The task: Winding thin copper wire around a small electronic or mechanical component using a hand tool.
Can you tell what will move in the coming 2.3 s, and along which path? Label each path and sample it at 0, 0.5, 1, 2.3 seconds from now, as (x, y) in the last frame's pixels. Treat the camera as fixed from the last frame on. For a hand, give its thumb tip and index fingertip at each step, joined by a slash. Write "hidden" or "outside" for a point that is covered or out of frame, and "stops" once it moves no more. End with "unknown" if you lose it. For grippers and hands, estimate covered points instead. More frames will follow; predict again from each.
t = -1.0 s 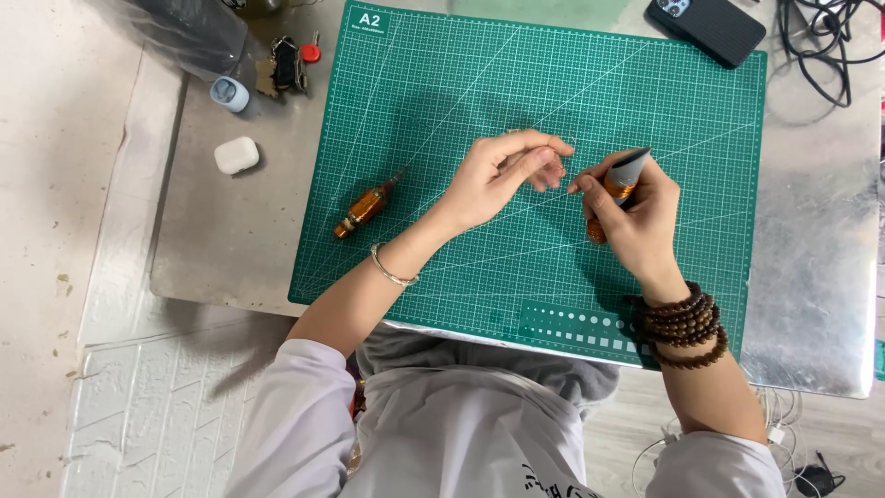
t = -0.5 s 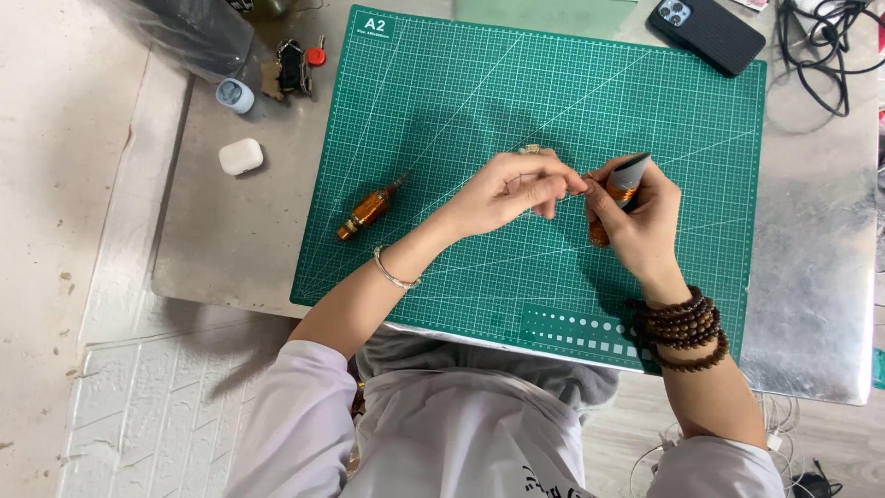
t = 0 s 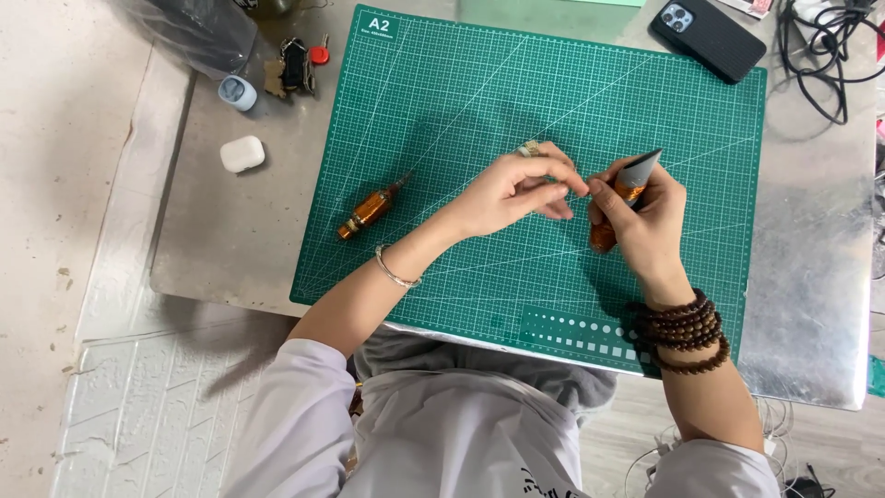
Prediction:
left hand: (564, 193)/(590, 188) (569, 189)/(565, 148) (569, 185)/(568, 166) (567, 177)/(576, 154)

